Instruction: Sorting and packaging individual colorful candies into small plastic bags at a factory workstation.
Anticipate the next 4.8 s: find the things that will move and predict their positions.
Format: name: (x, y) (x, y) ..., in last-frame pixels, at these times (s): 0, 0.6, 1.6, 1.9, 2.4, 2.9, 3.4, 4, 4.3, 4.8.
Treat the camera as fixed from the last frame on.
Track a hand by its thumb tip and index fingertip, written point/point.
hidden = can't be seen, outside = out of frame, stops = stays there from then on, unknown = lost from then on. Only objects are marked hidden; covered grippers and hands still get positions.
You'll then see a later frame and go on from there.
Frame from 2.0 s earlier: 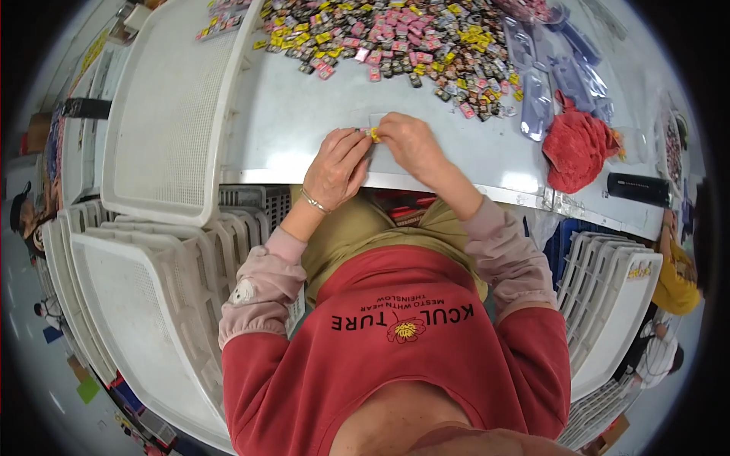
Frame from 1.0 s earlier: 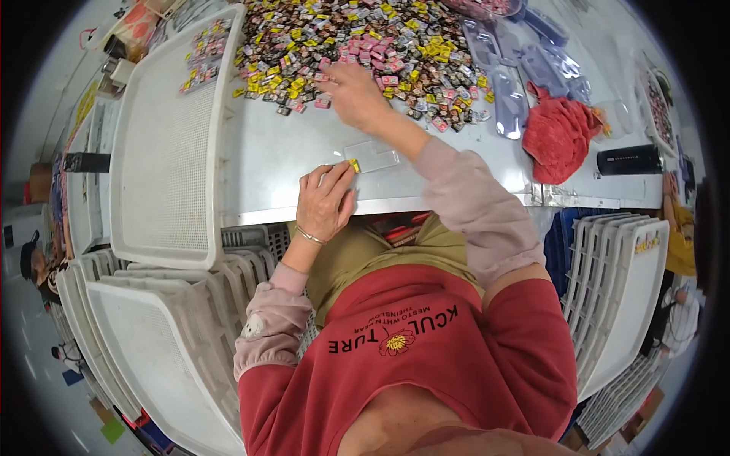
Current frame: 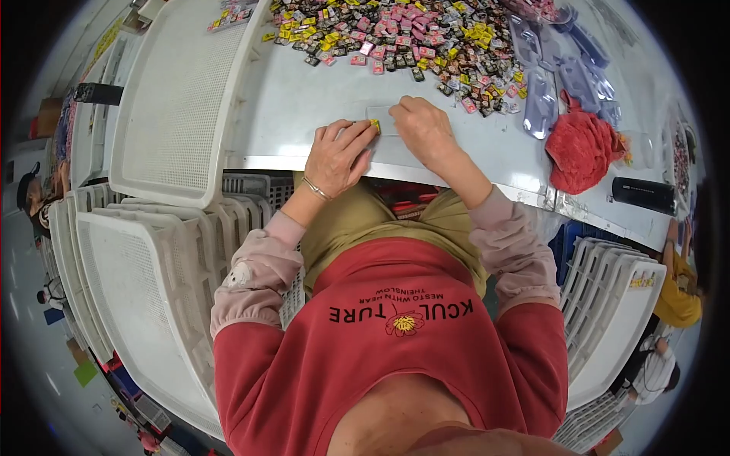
lavender-gray candy: hidden (392, 129) (386, 129) (383, 127) (377, 125) stops
dark brown candy: hidden hidden hidden hidden hidden (484, 90) (388, 126) stops
left hand: (366, 153)/(375, 129) (365, 154)/(376, 130) (366, 154)/(374, 131) (370, 154)/(381, 132) (358, 149)/(377, 131) (277, 126)/(285, 104) (372, 153)/(384, 134) (374, 155)/(387, 133) (373, 150)/(388, 131) (368, 153)/(384, 134)
right hand: (404, 120)/(396, 109) (400, 133)/(394, 124) (396, 126)/(387, 119) (389, 126)/(384, 121) (488, 100)/(489, 92) (480, 99)/(480, 89) (395, 121)/(395, 116) (425, 113)/(424, 104) (499, 104)/(505, 95) (482, 81)/(482, 68)

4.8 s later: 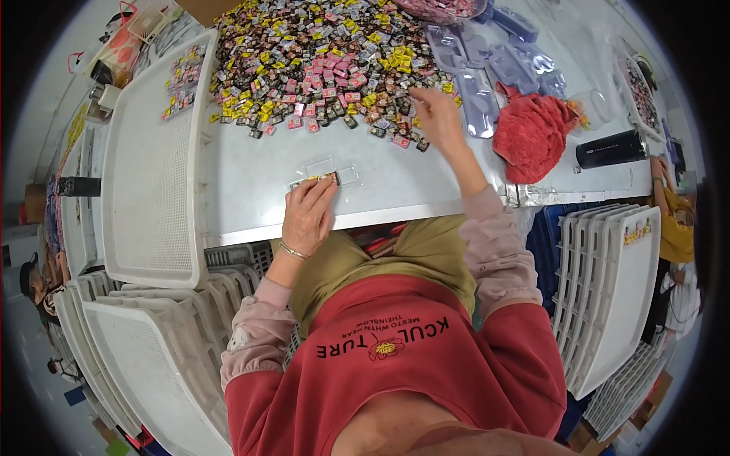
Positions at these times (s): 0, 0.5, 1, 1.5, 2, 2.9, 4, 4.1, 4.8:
pink candy: hidden hidden (348, 162) (347, 169) (338, 178) stops
left hand: (326, 204)/(335, 184) (292, 192)/(291, 170) (331, 200)/(336, 179) (329, 198)/(336, 180) (308, 193)/(311, 176) (322, 199)/(321, 176) (337, 202)/(336, 181) stops
right hand: (416, 103)/(413, 90) (432, 76)/(435, 70) (359, 159)/(351, 148) (354, 175)/(350, 162) (352, 192)/(343, 165) (419, 151)/(421, 127) (331, 80)/(320, 75) (339, 73)/(327, 68) (395, 35)/(391, 31)

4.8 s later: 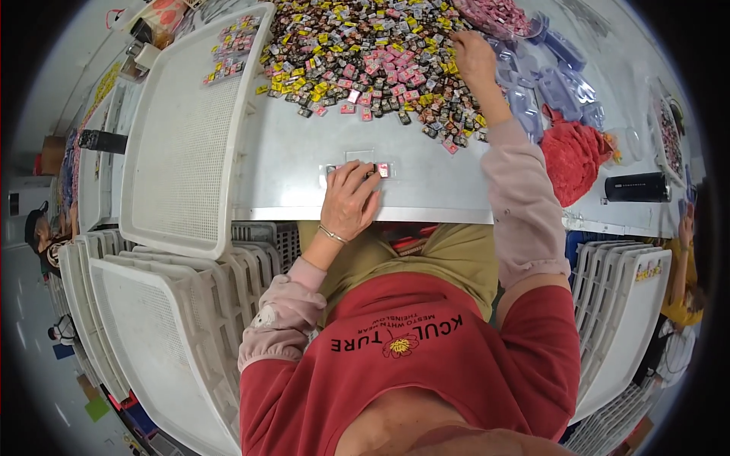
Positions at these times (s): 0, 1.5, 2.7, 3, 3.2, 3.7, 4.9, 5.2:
pink candy: hidden hidden (362, 158) (360, 153) (358, 153) (362, 159) (356, 143) (354, 141)
left hand: (373, 193)/(377, 174) (341, 177)/(340, 157) (353, 152)/(355, 145) (354, 148)/(355, 142) (348, 147)/(350, 142) (332, 167)/(333, 161) (341, 142)/(343, 136) (346, 137)/(350, 132)
right hand: (452, 42)/(448, 37) (437, 155)/(424, 141) (369, 161)/(362, 141) (366, 154)/(360, 140) (365, 148)/(362, 142) (374, 153)/(367, 150) (366, 144)/(362, 134) (359, 134)/(354, 126)

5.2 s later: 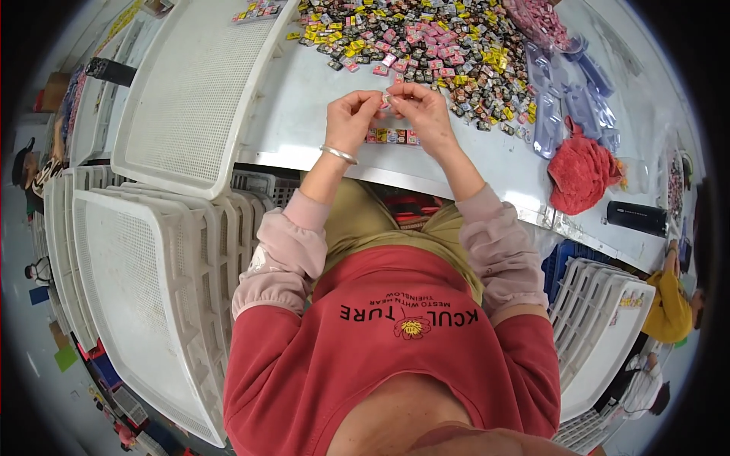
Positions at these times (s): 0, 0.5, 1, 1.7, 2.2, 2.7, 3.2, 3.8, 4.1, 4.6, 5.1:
pink candy: (386, 101) (383, 124) stops
black candy: hidden hidden (436, 87) (394, 123) stops
left hand: (376, 98)/(380, 94) (374, 145)/(379, 133) (360, 140)/(356, 120) (380, 155)/(387, 129) stops
right hand: (390, 98)/(386, 89) (384, 117)/(383, 117) (433, 94)/(436, 87) (400, 128)/(395, 119) (393, 123)/(393, 116) (392, 116)/(394, 113) (393, 117)/(393, 115) (391, 116)/(391, 110) (396, 115)/(394, 113) (399, 127)/(401, 122) (393, 122)/(401, 124)

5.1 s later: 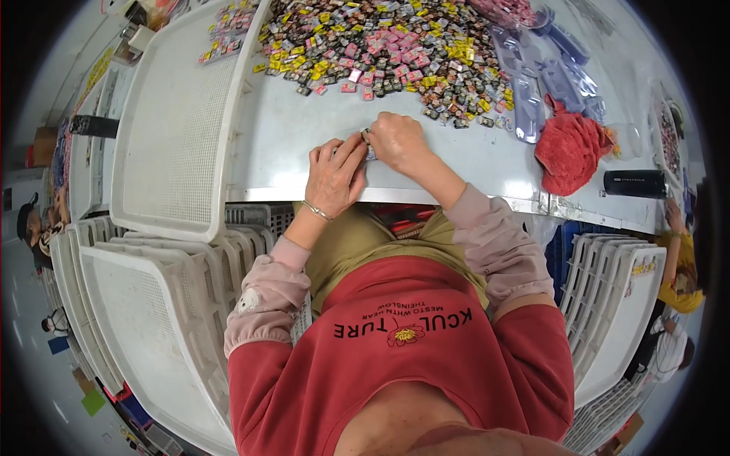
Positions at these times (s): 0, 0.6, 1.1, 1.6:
clear plastic blister lid: (528, 109) (528, 109) (528, 108) (364, 141)
left hand: (359, 170)/(365, 144) (332, 130)/(336, 117) (361, 139)/(361, 126) (360, 147)/(352, 125)
right hand: (371, 137)/(379, 137) (452, 72)/(450, 78) (521, 108)/(516, 104) (371, 135)/(371, 127)

